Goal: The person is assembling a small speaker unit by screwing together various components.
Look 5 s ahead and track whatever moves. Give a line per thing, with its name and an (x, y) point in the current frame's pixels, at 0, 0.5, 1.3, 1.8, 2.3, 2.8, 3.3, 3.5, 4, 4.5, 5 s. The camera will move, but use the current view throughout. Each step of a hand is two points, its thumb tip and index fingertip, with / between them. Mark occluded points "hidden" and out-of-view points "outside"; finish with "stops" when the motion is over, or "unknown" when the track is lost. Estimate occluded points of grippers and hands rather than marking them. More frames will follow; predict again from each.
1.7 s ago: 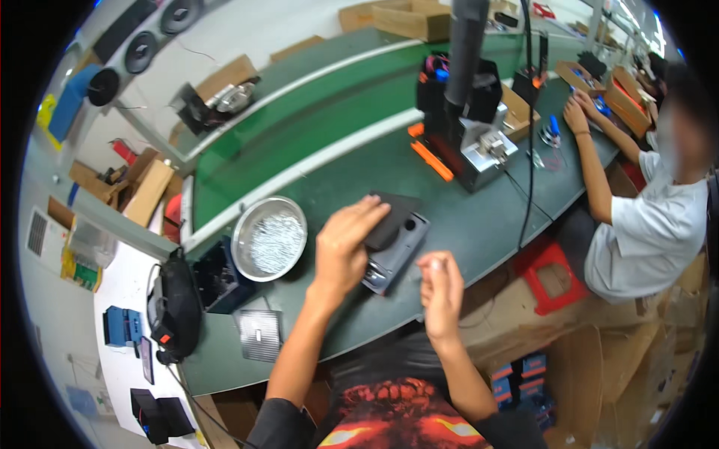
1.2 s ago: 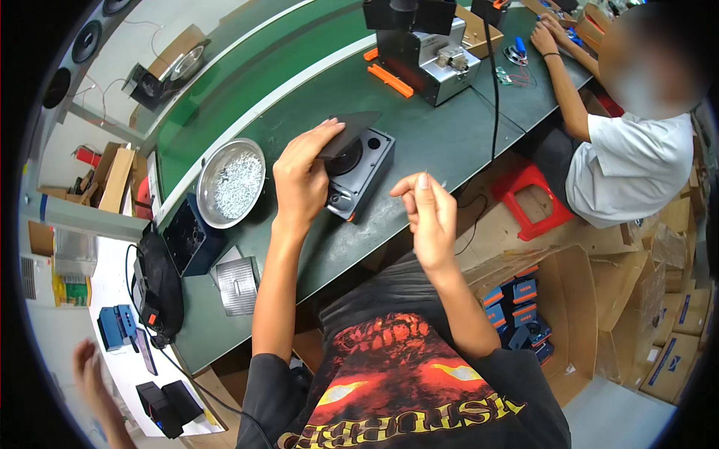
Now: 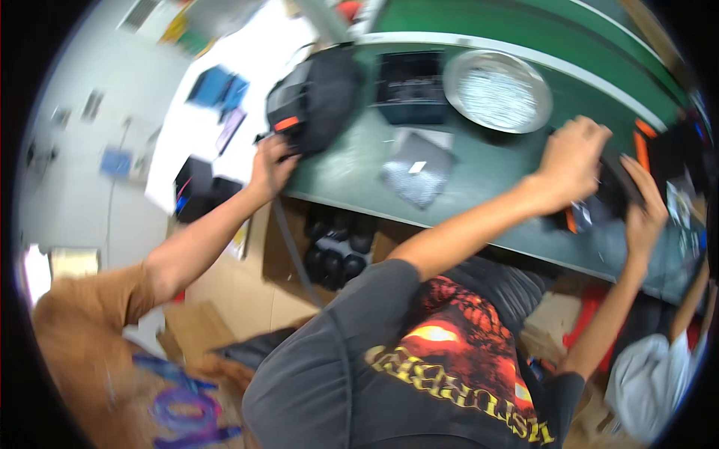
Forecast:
dark gray speaker unit: (595, 202) (601, 195) (585, 196) (579, 191) (581, 195) (585, 198) (586, 207) (585, 207) (584, 206) (584, 205) (587, 199)
black mesh speaker grille: (622, 180) (635, 215) (626, 214) (624, 221) stops
black electric screwdriver: hidden hidden hidden hidden (706, 201) (657, 169) (638, 140) (632, 138) (632, 132) (629, 135) (649, 160)
left hand: (590, 163)/(602, 143) (592, 169)/(595, 159) (573, 214)/(572, 153) (556, 193)/(555, 153) (561, 175)/(556, 138) (585, 221)/(551, 142) (580, 228)/(555, 148) (580, 227)/(556, 148) (577, 227)/(558, 151) (578, 225)/(558, 149) (569, 180)/(574, 184)
right hand: (636, 195)/(627, 162) (668, 186)/(665, 174) (624, 228)/(638, 223) (687, 201)/(708, 206) unknown

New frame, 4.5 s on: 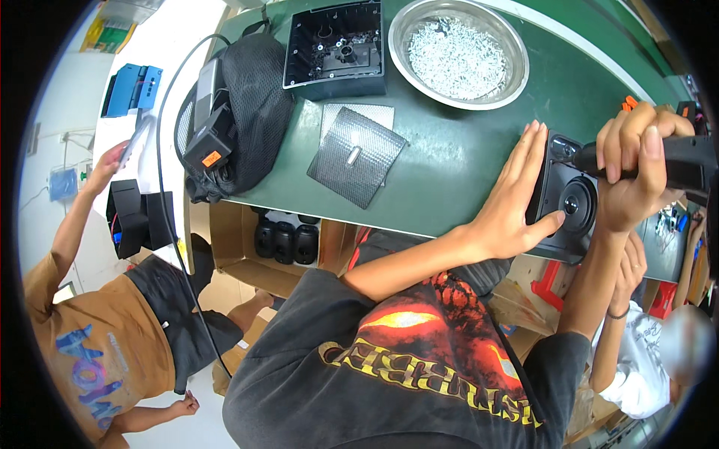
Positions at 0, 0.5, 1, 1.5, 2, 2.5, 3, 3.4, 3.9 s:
black electric screwdriver: (652, 161) (666, 195) (679, 192) (682, 189) (690, 209) (679, 185) (685, 206) (691, 202) (692, 191)
left hand: (556, 217)/(539, 127) (552, 173)/(558, 175) (552, 191)/(526, 189) (549, 191)/(525, 192) (571, 192)/(570, 156) (559, 185)/(559, 159) (561, 185)/(563, 154) (556, 185)/(555, 152) (550, 185)/(552, 150)
right hand: (653, 128)/(648, 152) (707, 201)/(698, 175) (683, 163)/(677, 177) (664, 150)/(665, 164) unknown

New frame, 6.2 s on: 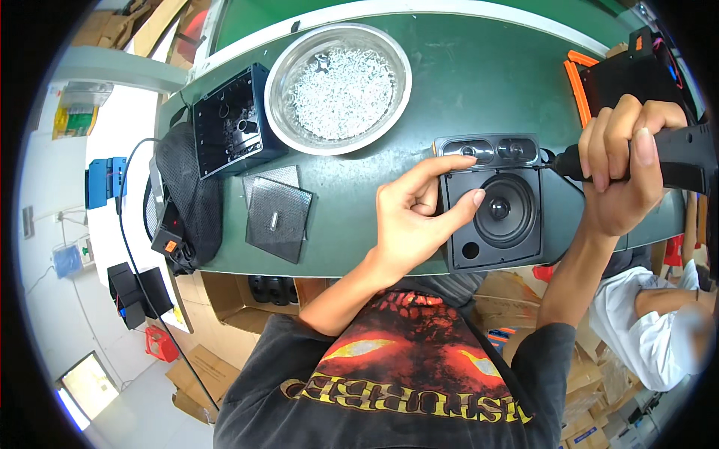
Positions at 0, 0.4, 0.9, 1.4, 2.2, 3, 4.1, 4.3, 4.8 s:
dark gray speaker unit: (492, 203) (495, 202) (492, 200) (494, 198) (493, 197) (493, 193) (494, 192) stops
black electric screwdriver: (640, 158) (615, 224) (537, 240) (522, 247) (548, 256) (553, 287) (554, 306) (566, 284) (553, 291)
left hand: (474, 196)/(465, 157) (472, 235)/(461, 170) (477, 244)/(467, 176) (478, 242)/(470, 175) (484, 237)/(480, 177) (477, 236)/(438, 257) (470, 237)/(457, 247) stops
right hand: (645, 138)/(643, 134) (683, 259)/(673, 203) (579, 263)/(579, 193) (523, 279)/(547, 194) (605, 367)/(628, 244) (577, 361)/(596, 272) (593, 377)/(611, 291) (604, 336)/(611, 267) (579, 348)/(592, 271)

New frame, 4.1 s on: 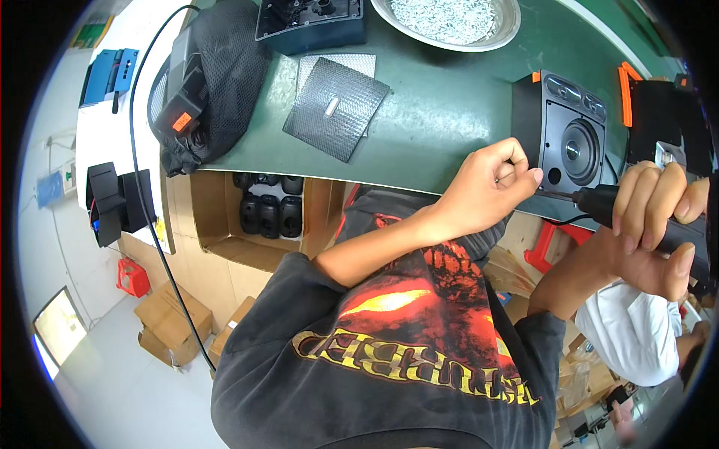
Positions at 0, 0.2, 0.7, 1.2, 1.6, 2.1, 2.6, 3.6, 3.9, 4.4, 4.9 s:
black electric screwdriver: (649, 219) (647, 211) (646, 208) (642, 223) (657, 227) (663, 225) (668, 252) (672, 227) (674, 237) stops
left hand: (536, 175)/(521, 182) (535, 176)/(519, 180) (536, 175)/(521, 180) (537, 174)/(523, 178) (540, 199)/(539, 166) (529, 203)/(548, 178) (524, 200)/(546, 179) (542, 205)/(551, 173) (534, 198)/(543, 167) (526, 196)/(534, 169) (531, 194)/(540, 166)
right hand: (681, 275)/(685, 210) (674, 255)/(676, 202) (669, 253)/(671, 196) (677, 278)/(681, 218) (686, 283)/(691, 222) (677, 252)/(680, 210) (645, 273)/(668, 242) (703, 255)/(701, 216) (690, 243)/(691, 222) (681, 228)/(679, 216) (689, 241)/(691, 221)

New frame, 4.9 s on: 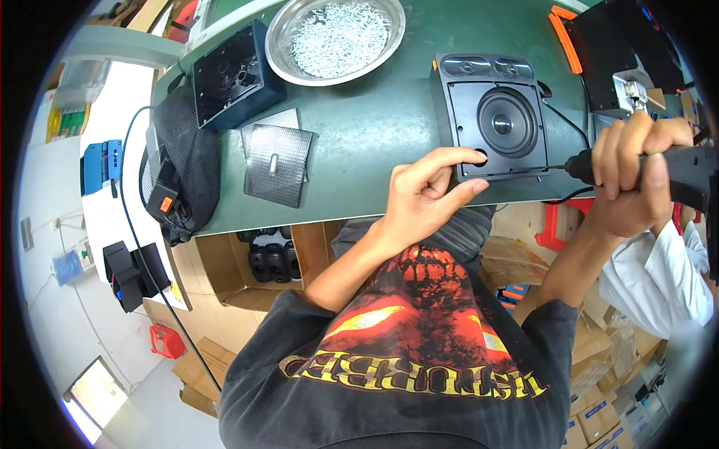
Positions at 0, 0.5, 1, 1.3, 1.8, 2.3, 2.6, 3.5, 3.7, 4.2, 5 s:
dark gray speaker unit: (494, 118) (498, 122) (498, 122) (498, 122) (500, 112) (505, 111) (506, 113) (454, 120) (454, 122) (487, 138) (500, 131)
black electric screwdriver: (645, 173) (657, 152) (691, 152) (687, 122) hidden hidden hidden hidden hidden hidden hidden
left hand: (479, 185)/(477, 154) (447, 126)/(449, 144) (571, 84)/(560, 80) (551, 107)/(539, 68) (483, 175)/(420, 48) (492, 172)/(445, 57) (491, 173)/(442, 56) (457, 187)/(424, 64) (450, 177)/(420, 60) (474, 192)/(448, 68) (473, 193)/(450, 67)
right hand: (665, 172)/(661, 145) (683, 133)/(671, 115) (693, 144)/(681, 110) (671, 130)/(658, 96) (501, 179)/(501, 57) (514, 159)/(473, 55) (526, 167)/(471, 58) (474, 173)/(421, 86) (481, 175)/(421, 88) (518, 187)/(456, 93) (528, 189)/(475, 111)

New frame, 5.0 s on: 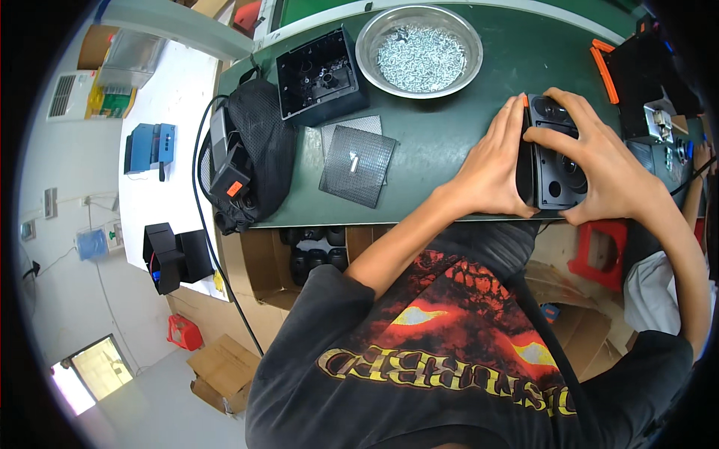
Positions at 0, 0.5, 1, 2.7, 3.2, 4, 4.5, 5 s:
dark gray speaker unit: (553, 155) (558, 155) (557, 160) (547, 170) (542, 177) (545, 177) stops
black electric screwdriver: hidden hidden hidden (668, 140) (657, 186) (661, 179) (664, 179) (662, 162)
left hand: (529, 209)/(516, 95) (530, 208)/(518, 94) (535, 223)/(505, 93) (545, 225)/(575, 137) (545, 236)/(548, 134) stops
right hand: (577, 206)/(539, 135) (574, 201)/(542, 138) (589, 153)/(592, 91) (686, 145)/(688, 118) (680, 212)/(681, 174) (673, 181)/(672, 166) (693, 193)/(689, 156) unknown

